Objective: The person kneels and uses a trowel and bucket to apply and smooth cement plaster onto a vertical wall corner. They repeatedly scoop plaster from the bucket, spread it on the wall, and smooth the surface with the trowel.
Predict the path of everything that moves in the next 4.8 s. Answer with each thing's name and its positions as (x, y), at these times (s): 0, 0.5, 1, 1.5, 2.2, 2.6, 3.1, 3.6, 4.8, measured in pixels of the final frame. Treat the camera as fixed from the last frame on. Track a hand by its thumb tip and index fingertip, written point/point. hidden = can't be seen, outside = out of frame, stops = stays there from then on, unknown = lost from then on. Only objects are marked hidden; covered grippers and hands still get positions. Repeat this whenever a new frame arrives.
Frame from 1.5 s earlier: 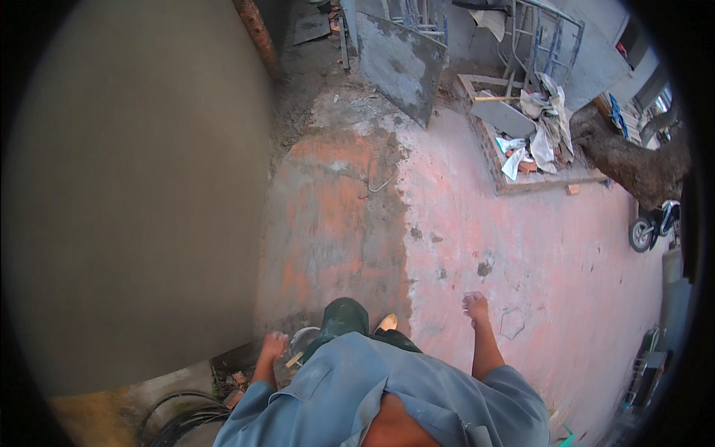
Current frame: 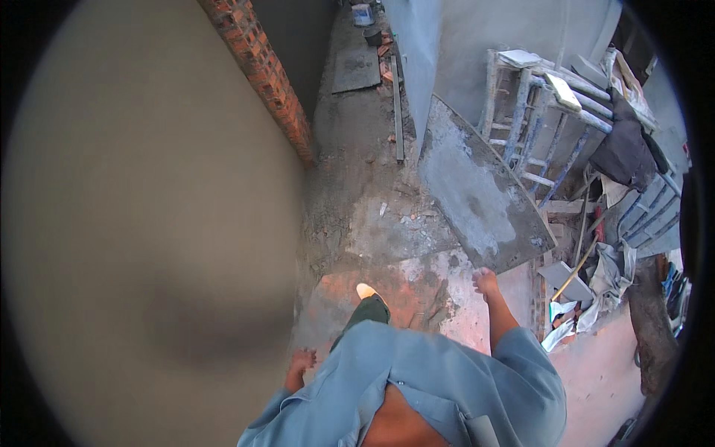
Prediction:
left hand: (317, 352)/(315, 353) (291, 238)/(290, 244) (316, 194)/(317, 196) (310, 117)/(309, 122) (320, 85)/(319, 88) (311, 79)/(310, 79) (309, 65)/(309, 69) (332, 54)/(330, 60) (350, 46)/(351, 50)
right hand: (474, 279)/(473, 279) (458, 259)/(457, 263) (432, 130)/(433, 133) (417, 120)/(418, 124) (393, 53)/(397, 57) (395, 58)/(398, 61) (391, 49)/(395, 52) (375, 26)/(380, 26) (376, 30)/(377, 33)

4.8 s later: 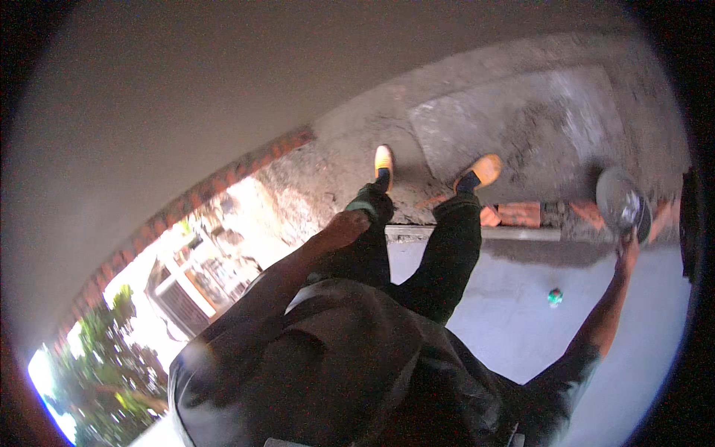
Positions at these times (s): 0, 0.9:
small dark grey mortar bucket: (622, 205) (535, 177)
left hand: (365, 229)/(364, 225) (316, 239)/(318, 239)
right hand: (630, 229)/(633, 222) (610, 190)/(586, 214)

